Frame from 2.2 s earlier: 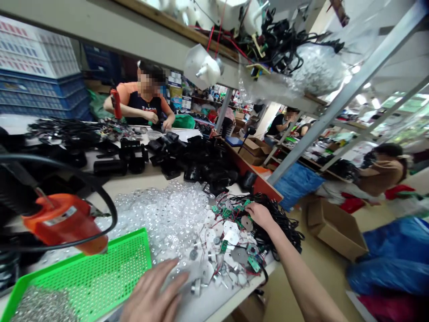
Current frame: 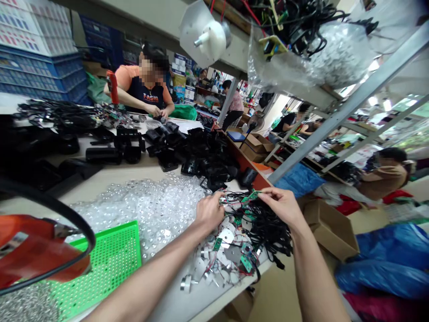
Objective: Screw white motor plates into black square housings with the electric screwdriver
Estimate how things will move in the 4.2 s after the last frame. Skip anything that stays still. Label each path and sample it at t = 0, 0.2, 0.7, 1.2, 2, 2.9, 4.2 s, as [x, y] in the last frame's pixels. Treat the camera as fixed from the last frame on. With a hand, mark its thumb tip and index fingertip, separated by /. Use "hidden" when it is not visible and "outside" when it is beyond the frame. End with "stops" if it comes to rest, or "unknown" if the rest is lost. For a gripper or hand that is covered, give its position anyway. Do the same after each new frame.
white motor plate with wired green circuit board: [225, 201] [224, 201] [221, 202] [220, 204] [207, 201] outside [182, 287]
left hand: [221, 207]/[225, 194] [222, 208]/[223, 191] [225, 194]/[216, 199] [228, 205]/[223, 199] [220, 211]/[211, 191] outside/[108, 299] [191, 294]/[185, 277]
right hand: [258, 194]/[256, 194] [252, 193]/[250, 192] [262, 184]/[259, 185] [265, 174]/[261, 175] [282, 174]/[276, 176] [232, 225]/[228, 229] [258, 215]/[263, 216]

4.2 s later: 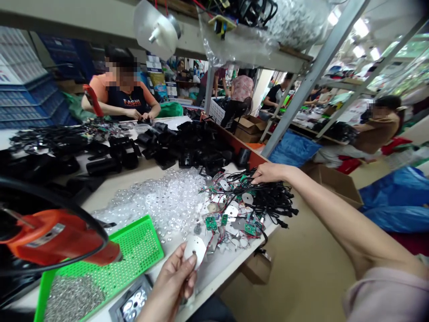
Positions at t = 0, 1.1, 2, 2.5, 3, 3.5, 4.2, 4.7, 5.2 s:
white motor plate with wired green circuit board: [194, 251] [193, 249] [193, 261] [184, 262] [168, 272] [137, 304] outside outside outside
left hand: [200, 253]/[197, 246] [197, 251]/[195, 243] [194, 262]/[200, 251] [186, 260]/[190, 253] [154, 285]/[159, 275] [126, 309]/[137, 295] outside/[143, 304] outside/[158, 314] outside
right hand: [253, 186]/[258, 187] [257, 174]/[252, 174] [252, 199]/[253, 197] [245, 191]/[245, 185] outside/[160, 313] outside outside outside outside

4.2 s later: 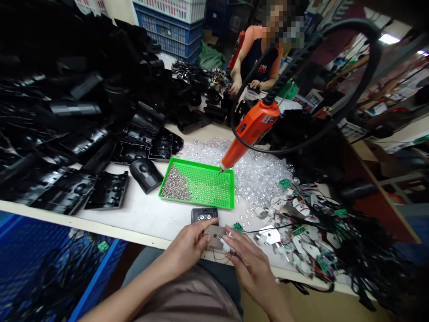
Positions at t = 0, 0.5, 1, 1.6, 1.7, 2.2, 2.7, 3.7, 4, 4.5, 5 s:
orange electric screwdriver: [251, 131] [251, 131] [251, 131] [251, 131] [251, 131] [251, 131] [251, 131] [251, 131] [251, 131] [254, 128] [262, 172]
black square housing: [204, 216] [204, 216] [204, 216] [198, 223] [199, 223] [199, 222] [200, 220] [205, 219] stops
white motor plate with wired green circuit board: [214, 236] [215, 235] [190, 252] [202, 219] [203, 221] [200, 220] [201, 219] [205, 220] stops
left hand: [213, 238]/[219, 220] [220, 238]/[225, 236] [195, 250]/[203, 247] [199, 233]/[200, 207] [201, 234]/[201, 207] [200, 224]/[204, 206] [199, 223]/[203, 207] [207, 220]/[207, 210] [207, 221]/[207, 210] [204, 220]/[206, 210] [203, 219]/[206, 210]
right hand: [233, 255]/[223, 238] [230, 243]/[212, 232] [202, 261]/[190, 245] [209, 226]/[200, 210] [209, 226]/[199, 211] [211, 227]/[200, 211] [209, 221]/[199, 212] [209, 240]/[207, 246] [228, 233]/[220, 225] [225, 142]/[238, 122] [247, 180]/[236, 168]

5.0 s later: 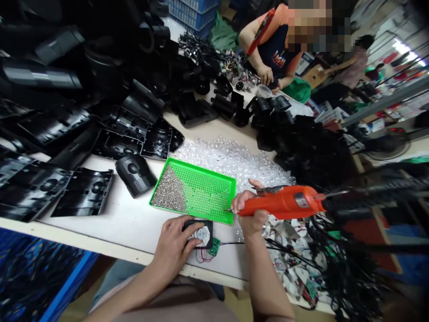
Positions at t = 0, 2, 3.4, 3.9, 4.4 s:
orange electric screwdriver: [282, 204] [275, 274] [280, 256] [272, 262] [271, 240]
right hand: [262, 212]/[246, 188] [260, 275]/[233, 223] [261, 265]/[244, 212] [250, 274]/[234, 222] unknown

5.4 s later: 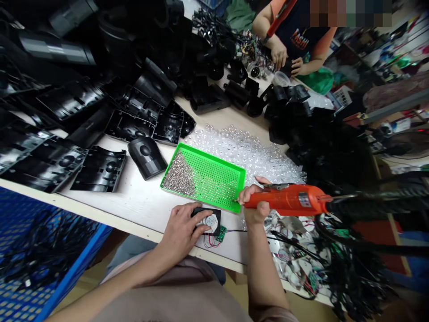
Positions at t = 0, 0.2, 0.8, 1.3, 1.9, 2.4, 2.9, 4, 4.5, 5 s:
orange electric screwdriver: [285, 199] [287, 197] [329, 222] [269, 227] [341, 255] [292, 194] [339, 218] [270, 241] [258, 254] [260, 248]
left hand: [207, 223]/[211, 213] [207, 223]/[211, 213] [207, 224]/[208, 206] [207, 225]/[205, 203] [206, 225]/[205, 205] [206, 223]/[205, 206] [208, 226]/[207, 207] [208, 231]/[208, 209] [206, 230]/[208, 208] [211, 235]/[208, 209]
right hand: [262, 202]/[255, 184] [264, 200]/[256, 181] [317, 231]/[285, 180] [239, 246]/[221, 200] [301, 253]/[273, 200] [272, 199]/[263, 180] [309, 220]/[286, 178] [242, 262]/[223, 208] [226, 262]/[209, 227] [245, 263]/[215, 212]

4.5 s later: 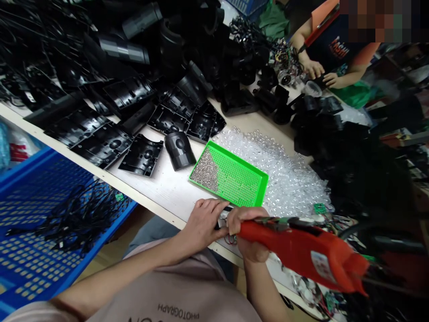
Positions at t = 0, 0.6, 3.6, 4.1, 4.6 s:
orange electric screwdriver: [298, 249] [298, 245] [339, 128] stops
right hand: [264, 251]/[243, 219] [284, 255]/[249, 206] [135, 266]/[124, 262] [268, 234]/[259, 218] [265, 230]/[261, 224]

